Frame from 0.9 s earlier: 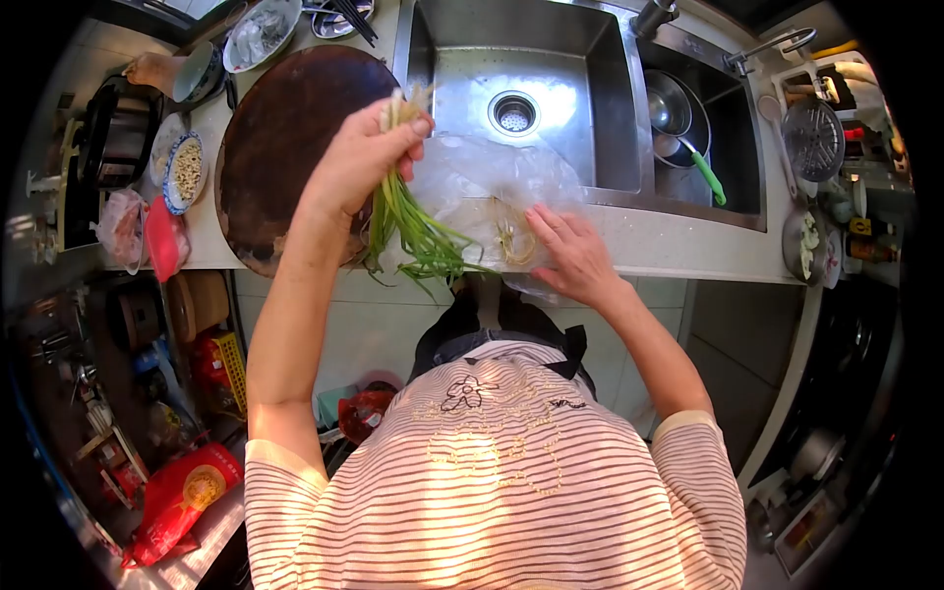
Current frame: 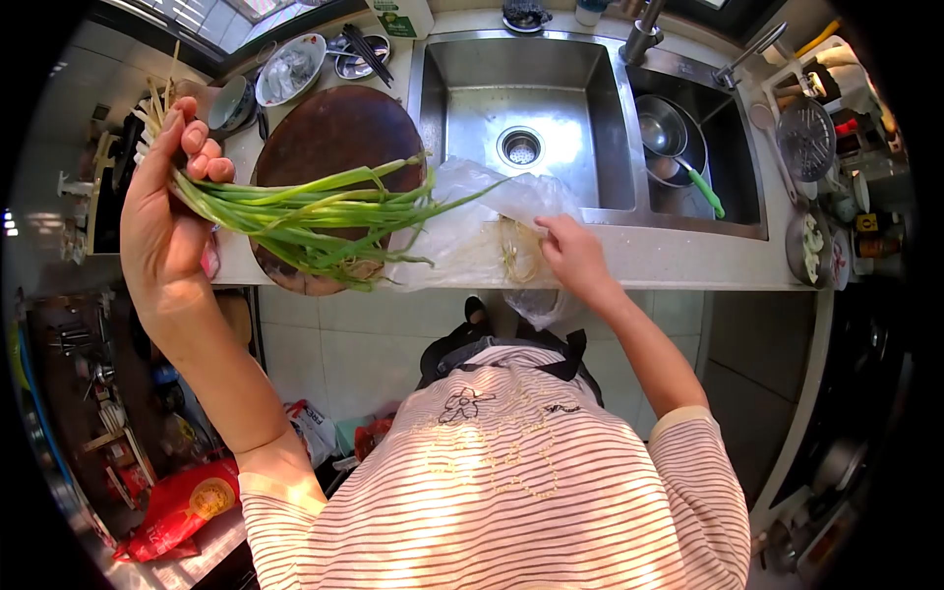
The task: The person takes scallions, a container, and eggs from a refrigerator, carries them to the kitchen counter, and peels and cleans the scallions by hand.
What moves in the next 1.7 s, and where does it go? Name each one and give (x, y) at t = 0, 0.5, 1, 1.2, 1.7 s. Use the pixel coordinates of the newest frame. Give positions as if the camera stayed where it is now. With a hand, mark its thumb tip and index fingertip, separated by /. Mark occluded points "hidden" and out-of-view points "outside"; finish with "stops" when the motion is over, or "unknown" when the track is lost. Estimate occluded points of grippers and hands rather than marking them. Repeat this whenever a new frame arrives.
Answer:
bunch of green scallions: (283, 211) (441, 190) (435, 207) (421, 210) (379, 206)
clear plastic bag: (490, 232) (514, 248) (502, 233) stops
left hand: (173, 117)/(194, 103) (376, 121)/(382, 122) (373, 135)/(380, 133) (360, 131)/(370, 127) (290, 138)/(299, 136)
right hand: (546, 244)/(542, 217) (586, 236)/(575, 217) (576, 246)/(585, 203) (502, 257)/(491, 188) (497, 258)/(484, 235)

